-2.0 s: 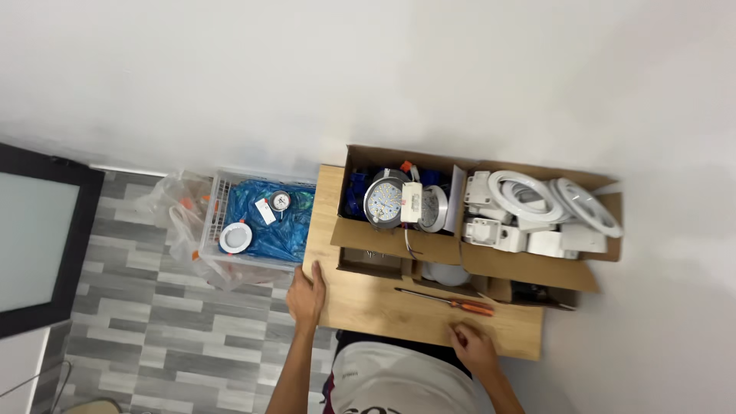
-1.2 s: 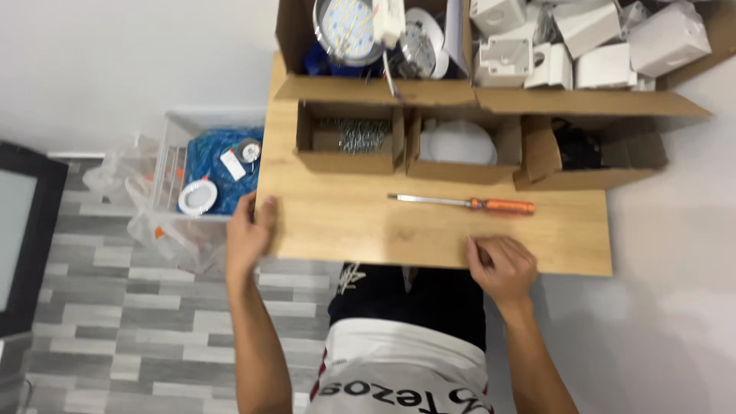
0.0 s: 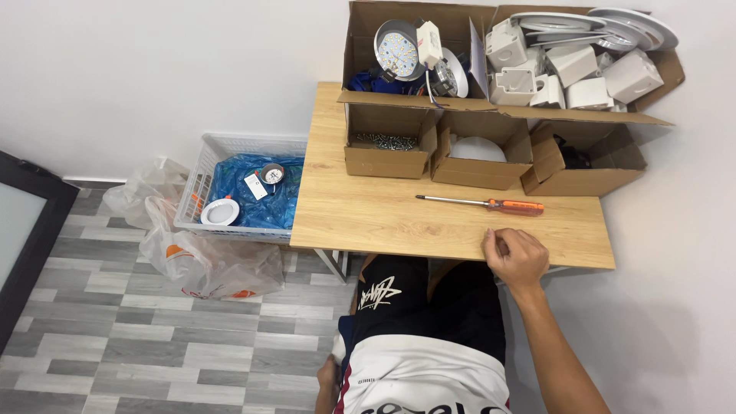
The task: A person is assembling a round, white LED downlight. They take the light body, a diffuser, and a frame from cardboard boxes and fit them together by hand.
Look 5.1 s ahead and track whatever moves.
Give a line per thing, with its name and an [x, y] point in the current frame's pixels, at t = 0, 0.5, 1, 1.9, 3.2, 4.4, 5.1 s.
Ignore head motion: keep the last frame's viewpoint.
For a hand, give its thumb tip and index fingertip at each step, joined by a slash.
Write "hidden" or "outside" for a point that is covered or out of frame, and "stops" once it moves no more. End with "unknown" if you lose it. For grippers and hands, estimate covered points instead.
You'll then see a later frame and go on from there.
round gray LED light body: [399, 52] [399, 52] [399, 52] [399, 52] hidden [378, 207] [376, 205]
left hand: [335, 350]/[344, 364] [345, 357]/[341, 354] [342, 324]/[337, 320] [420, 234]/[409, 221] unknown
right hand: [497, 234]/[501, 256] [499, 234]/[500, 254] [499, 233]/[500, 250] [492, 237]/[496, 249] [499, 231]/[506, 259] [498, 230]/[503, 221] [508, 171]/[512, 159]

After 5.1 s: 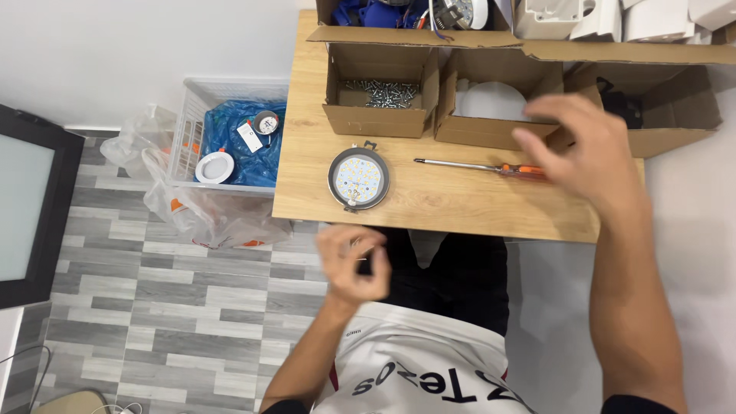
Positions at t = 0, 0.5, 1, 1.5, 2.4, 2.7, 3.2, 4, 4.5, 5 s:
frosted white diffuser disc: [491, 102] [491, 102] [482, 102] [503, 85] [459, 218] [458, 212] [457, 211] [457, 210] [458, 213] [454, 218]
orange-handled screwdriver: [489, 168] [489, 168] [489, 168] [489, 168] [489, 168] [499, 167] [544, 157] [550, 162] stops
left hand: [381, 252]/[383, 245] [462, 304]/[461, 295] [456, 310]/[453, 300] [458, 308]/[458, 299] [481, 252]/[462, 183] [478, 245]/[460, 178] [480, 246]/[459, 177] [480, 249]/[460, 181] [481, 250]/[460, 182] [472, 260]/[456, 201]
right hand: [520, 139]/[528, 122] [479, 115]/[509, 90] [475, 130]/[489, 98] [494, 121]/[533, 110] [483, 214]/[490, 191] [508, 183]/[499, 176] [551, 171]/[543, 169] unknown

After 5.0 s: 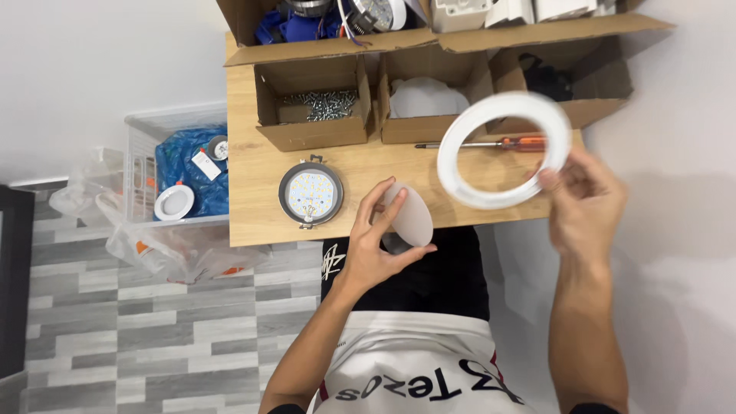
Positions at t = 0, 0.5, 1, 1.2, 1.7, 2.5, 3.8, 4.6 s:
round gray LED light body: [311, 193] [311, 193] [311, 193] [311, 193] [311, 193] [311, 193] [329, 198] [418, 194]
frosted white diffuser disc: [409, 215] [400, 216] [418, 193] [423, 193] [422, 193] [423, 193] [419, 194] hidden
white ring frame: [504, 151] [425, 200] [421, 196] stops
left hand: [434, 253]/[405, 199] [425, 255]/[400, 206] [433, 232]/[420, 187] [435, 233]/[424, 187] [434, 236]/[425, 190] [429, 217]/[426, 192] [313, 229]/[309, 225] [378, 194]/[390, 199]
right hand: [543, 176]/[560, 151] [458, 208]/[465, 187] [468, 187]/[464, 178] [471, 187]/[466, 180] [468, 190]/[466, 182] [468, 190]/[466, 182] [468, 191]/[468, 187] [475, 200]/[459, 176]

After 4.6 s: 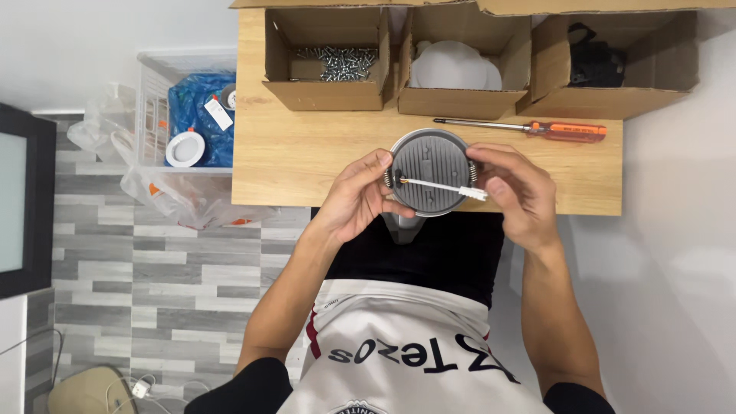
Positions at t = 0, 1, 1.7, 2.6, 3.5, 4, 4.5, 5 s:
round gray LED light body: [430, 173] [436, 169] [433, 171] [433, 171] [440, 172] [439, 176] [434, 195] [429, 201]
white ring frame: [433, 174] [433, 174] [433, 174] [433, 174] [433, 174] [446, 176] [455, 201] [453, 205]
left hand: [387, 168]/[399, 175] [415, 183]/[410, 148] [414, 183]/[409, 153] [413, 183]/[409, 155] [426, 219]/[446, 146] [428, 222]/[448, 146] [440, 253]/[449, 159] [435, 256]/[449, 172]
right hand: [489, 188]/[476, 159] [458, 184]/[468, 152] [455, 184]/[461, 156] [455, 185]/[459, 159] [452, 185]/[459, 156] [457, 200]/[486, 156] [434, 272]/[471, 150] [432, 273]/[463, 156]

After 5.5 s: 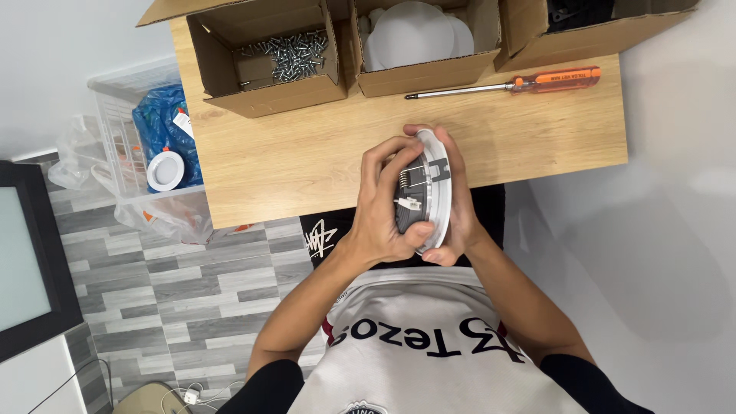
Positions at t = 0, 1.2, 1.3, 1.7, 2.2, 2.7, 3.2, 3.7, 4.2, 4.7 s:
round gray LED light body: [413, 192] [405, 192] [408, 198] [400, 193] [405, 187] [403, 191] [409, 182] [396, 173] [401, 169] [391, 163]
frosted white diffuser disc: hidden hidden hidden hidden hidden hidden hidden [403, 171] [402, 169] [391, 162]
white ring frame: [438, 191] [426, 193] [430, 200] [422, 193] [428, 187] [427, 190] [432, 183] [403, 169] [404, 168] [393, 160]
left hand: [434, 234]/[420, 151] [409, 224]/[409, 158] [410, 231]/[409, 161] [406, 231]/[405, 161] [414, 225]/[412, 154] [408, 215]/[403, 158] [410, 212]/[406, 150] [352, 177]/[380, 151] [386, 180]/[379, 151] [344, 166]/[356, 142]
right hand: [424, 268]/[444, 131] [421, 270]/[436, 139] [425, 270]/[434, 140] [416, 265]/[426, 134] [427, 248]/[431, 127] [426, 251]/[431, 126] [419, 242]/[439, 121] [380, 230]/[426, 120] [417, 188]/[452, 118] [432, 173]/[435, 132]

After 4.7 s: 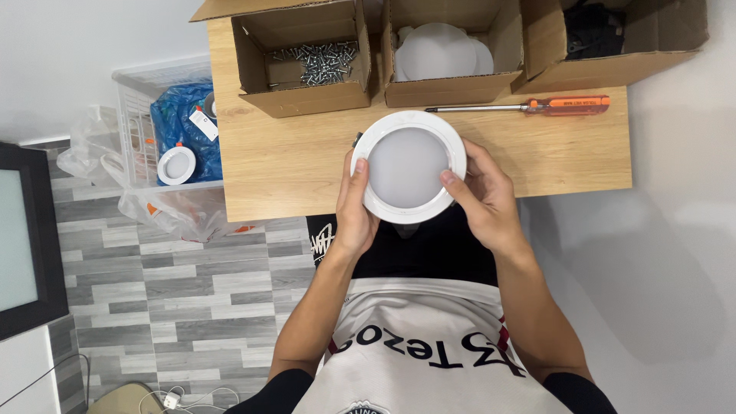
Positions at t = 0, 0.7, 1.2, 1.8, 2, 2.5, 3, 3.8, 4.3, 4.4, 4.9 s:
round gray LED light body: [408, 168] [427, 181] [433, 189] [422, 173] [422, 172] [410, 174] [252, 171] [153, 126] [160, 114] [157, 111] [130, 109]
frosted white diffuser disc: [408, 167] hidden hidden [422, 173] [422, 172] [409, 177] [251, 172] [153, 126] [160, 114] [157, 111] [130, 109]
white ring frame: [408, 167] [427, 204] [433, 210] [422, 173] [422, 172] [410, 174] [252, 171] [153, 126] [160, 114] [157, 111] [130, 109]
left hand: [362, 168]/[374, 147] [388, 199]/[391, 191] [388, 214]/[379, 195] [372, 172]/[382, 155] [371, 173]/[384, 159] [355, 178]/[365, 159] [199, 203]/[199, 184] [136, 134]/[138, 135] [158, 118]/[136, 119] [160, 111]/[143, 106] [85, 21]/[75, 3]
right hand: [448, 179]/[454, 141] [462, 197]/[474, 165] [473, 211]/[488, 179] [481, 178]/[472, 152] [483, 177]/[474, 153] [460, 193]/[462, 162] [400, 202]/[391, 185] [372, 183]/[368, 182] [388, 186]/[385, 187] [385, 188]/[383, 188] [380, 198]/[380, 192]

